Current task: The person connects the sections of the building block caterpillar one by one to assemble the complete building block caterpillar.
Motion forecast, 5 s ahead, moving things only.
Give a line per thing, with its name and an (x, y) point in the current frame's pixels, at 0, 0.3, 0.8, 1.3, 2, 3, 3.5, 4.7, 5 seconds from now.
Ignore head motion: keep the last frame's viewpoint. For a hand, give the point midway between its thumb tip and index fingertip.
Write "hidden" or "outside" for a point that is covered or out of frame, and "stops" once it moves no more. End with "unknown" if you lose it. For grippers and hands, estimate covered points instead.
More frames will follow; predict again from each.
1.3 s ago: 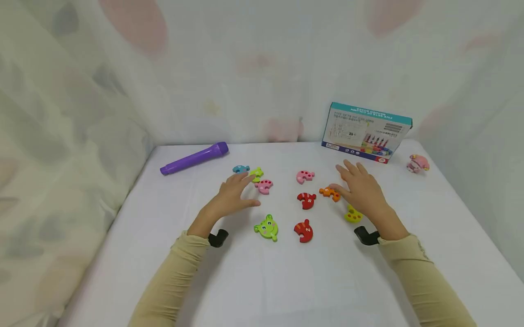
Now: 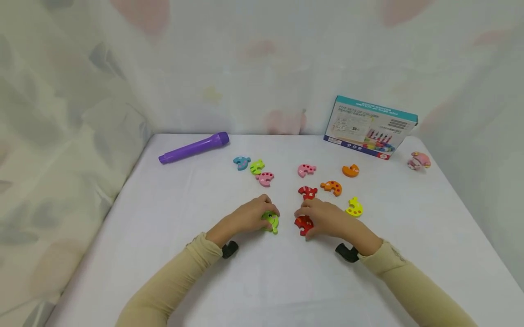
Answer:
red number 2 caterpillar block: (304, 224) (301, 225) (280, 228) (275, 226) stops
orange spotted caterpillar block: (332, 187) (332, 187) (332, 187) (332, 187) (332, 187) (332, 187) (332, 190) (292, 233) (292, 229)
left hand: (270, 224) (269, 219) (267, 213) stops
right hand: (294, 229) (293, 230) (273, 230) (268, 229) (273, 219) (342, 191) (324, 191) (284, 234) (282, 231)

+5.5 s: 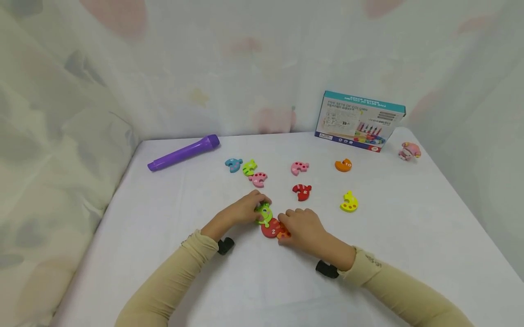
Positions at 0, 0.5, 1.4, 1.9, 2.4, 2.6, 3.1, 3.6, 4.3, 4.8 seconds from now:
pink spotted caterpillar block: (259, 179) (259, 179) (257, 182) (265, 185) (286, 198) (289, 211) (287, 216) stops
right hand: (275, 234) (289, 189) (250, 184) (261, 185) (280, 200) (283, 213) (281, 219) (276, 208) (244, 173) (247, 174)

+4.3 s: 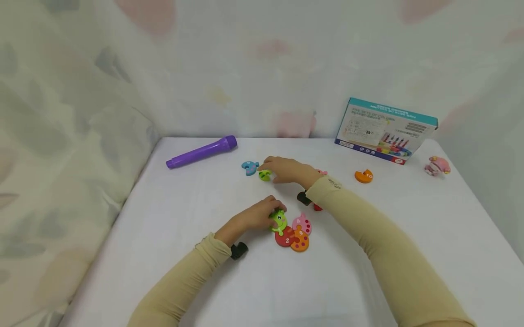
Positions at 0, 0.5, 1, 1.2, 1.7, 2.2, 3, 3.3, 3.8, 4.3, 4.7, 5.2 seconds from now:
lime striped caterpillar block: (265, 174) (268, 178) (289, 187) (301, 199) (306, 210) stops
blue caterpillar block: (250, 167) (250, 167) (250, 167) (250, 167) (250, 167) (250, 167) (250, 167) (249, 168) (257, 171) (297, 184) (323, 208) (323, 217)
right hand: (261, 177) (264, 177) (284, 189) (295, 201) (299, 213) (301, 214) (244, 175) (242, 171) (251, 175) (288, 188) (313, 212) (312, 219)

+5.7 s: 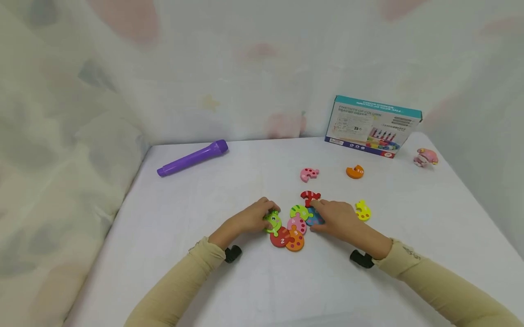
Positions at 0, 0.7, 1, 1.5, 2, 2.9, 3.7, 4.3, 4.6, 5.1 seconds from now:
yellow spotted caterpillar block: (363, 212) (362, 211) (359, 213) (335, 218) (331, 218) stops
red striped caterpillar block: (310, 197) (310, 197) (310, 197) (310, 197) (310, 197) (310, 197) (311, 196) (317, 194) (327, 202) (328, 206)
right hand: (306, 219) (354, 213) (349, 215) (326, 220) (322, 222) (316, 198) (303, 199) (309, 199) (318, 206) (320, 212)

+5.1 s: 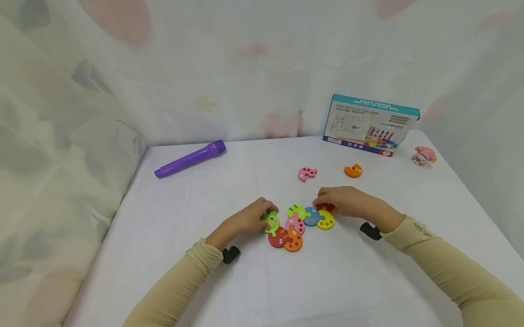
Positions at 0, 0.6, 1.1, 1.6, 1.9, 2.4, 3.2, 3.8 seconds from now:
pink spotted caterpillar block: (307, 173) (307, 173) (305, 176) (315, 182) (323, 187) (326, 194) stops
right hand: (318, 211) (311, 183) (302, 180) (312, 186) (318, 191) (321, 197) (326, 189) (348, 172)

